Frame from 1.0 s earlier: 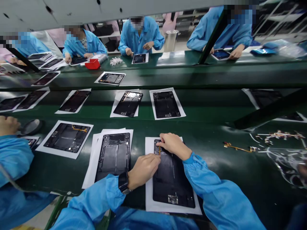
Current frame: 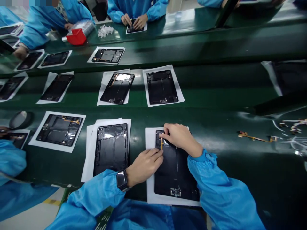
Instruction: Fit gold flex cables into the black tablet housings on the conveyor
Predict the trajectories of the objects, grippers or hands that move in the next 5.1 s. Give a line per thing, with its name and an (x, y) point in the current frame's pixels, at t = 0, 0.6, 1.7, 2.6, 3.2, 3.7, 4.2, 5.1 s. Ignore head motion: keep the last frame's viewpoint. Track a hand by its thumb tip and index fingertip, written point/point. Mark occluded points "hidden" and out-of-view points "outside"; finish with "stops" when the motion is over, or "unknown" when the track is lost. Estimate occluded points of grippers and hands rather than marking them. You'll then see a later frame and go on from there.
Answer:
black tablet housing on white sheet: (175, 167) (175, 167) (175, 167) (175, 167) (174, 166) (159, 115) (158, 84) (158, 84)
black tablet housing on white sheet: (162, 87) (162, 87) (162, 87) (162, 87) (162, 87) (162, 87) (162, 87) (117, 87)
gold flex cable: (162, 144) (163, 140) (173, 145) (172, 143) (148, 79) stops
gold flex cable: (254, 138) (254, 138) (254, 138) (254, 138) (254, 138) (260, 136) (227, 129) (211, 132)
left hand: (160, 161)/(162, 158) (159, 161)/(163, 155) (156, 168)/(159, 144) (156, 167)/(159, 144) (162, 131)/(161, 127) (167, 91)/(165, 91) unknown
right hand: (161, 134)/(168, 134) (179, 139)/(172, 141) (162, 164)/(157, 162) (166, 163)/(159, 164) (199, 140)/(193, 144) (262, 133)/(250, 130) (230, 135)/(223, 137) (215, 145)/(213, 141)

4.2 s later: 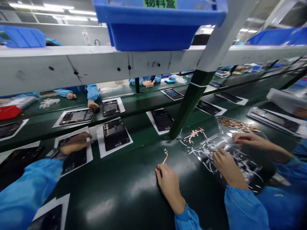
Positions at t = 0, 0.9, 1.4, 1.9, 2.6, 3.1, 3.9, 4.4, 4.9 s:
black tablet housing on white sheet: (73, 157) (54, 161) (66, 187) outside outside stops
gold flex cable: (165, 158) (155, 167) (160, 166) (144, 177) (120, 193) (122, 193) (124, 195) (123, 198) (123, 200)
right hand: (158, 168)/(157, 171) (149, 185)/(152, 180) (163, 177)/(167, 173) unknown

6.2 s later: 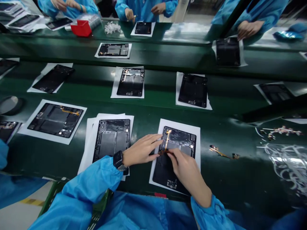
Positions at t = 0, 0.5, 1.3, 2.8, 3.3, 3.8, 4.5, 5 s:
black tablet housing on white sheet: (175, 160) (175, 160) (175, 160) (172, 160) (181, 107) (181, 93) stops
black tablet housing on white sheet: (193, 90) (193, 90) (193, 90) (193, 90) (193, 90) (193, 90) (160, 87) (165, 85)
gold flex cable: (166, 141) (170, 140) (171, 143) (175, 84) stops
gold flex cable: (223, 154) (223, 154) (223, 154) (223, 154) (229, 156) (220, 141) (233, 145) (225, 144)
left hand: (159, 155)/(165, 142) (158, 157)/(164, 143) (158, 157)/(162, 144) (176, 130)/(176, 125) (191, 84)/(189, 80) (181, 89)/(180, 85) (154, 102)/(157, 102) (161, 105)/(165, 104)
right hand: (171, 154)/(168, 154) (165, 153)/(162, 152) (166, 157)/(161, 155) (209, 151)/(207, 154) (212, 148)/(211, 147) (210, 148)/(209, 144) (235, 153)/(227, 150) (239, 155)/(233, 153)

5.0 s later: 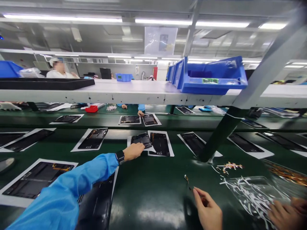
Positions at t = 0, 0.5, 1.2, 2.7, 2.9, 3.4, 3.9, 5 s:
black tablet housing on white sheet: (142, 141) (153, 203) (154, 206) stops
gold flex cable: (188, 183) (169, 181) (144, 179) stops
left hand: (139, 154)/(142, 153) outside/(158, 229) (138, 193)/(141, 191) (142, 190)/(144, 189) (142, 189)/(144, 190) (142, 190)/(145, 189) (143, 193)/(145, 191) (143, 192)/(146, 191)

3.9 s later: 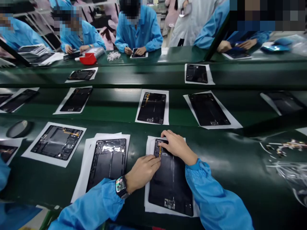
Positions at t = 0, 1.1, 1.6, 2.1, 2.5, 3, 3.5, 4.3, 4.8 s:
left hand: (159, 167)/(161, 164) (159, 167)/(162, 164) (160, 169)/(162, 165) (156, 169)/(162, 162) (156, 176)/(159, 168) (161, 173)/(160, 162) (155, 170)/(158, 159) (155, 174)/(157, 154) (154, 174)/(157, 155)
right hand: (160, 144)/(163, 139) (160, 143)/(164, 138) (160, 143)/(163, 138) (178, 143)/(173, 143) (174, 168)/(171, 164) (169, 173)/(167, 170) (165, 169)/(162, 167) (159, 171)/(157, 168) (158, 167)/(156, 168)

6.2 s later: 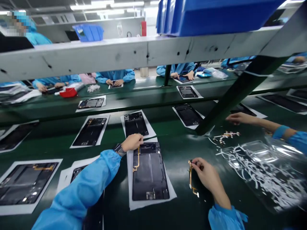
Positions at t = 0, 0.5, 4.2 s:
black tablet housing on white sheet: (149, 171) (163, 118) (141, 123)
black tablet housing on white sheet: (136, 125) (136, 125) (144, 191)
gold flex cable: (191, 177) (189, 170) (212, 157)
left hand: (142, 142)/(141, 143) (161, 107)/(161, 104) (133, 161)/(133, 158)
right hand: (192, 163)/(192, 164) (196, 160)/(196, 161) (262, 164)/(256, 169)

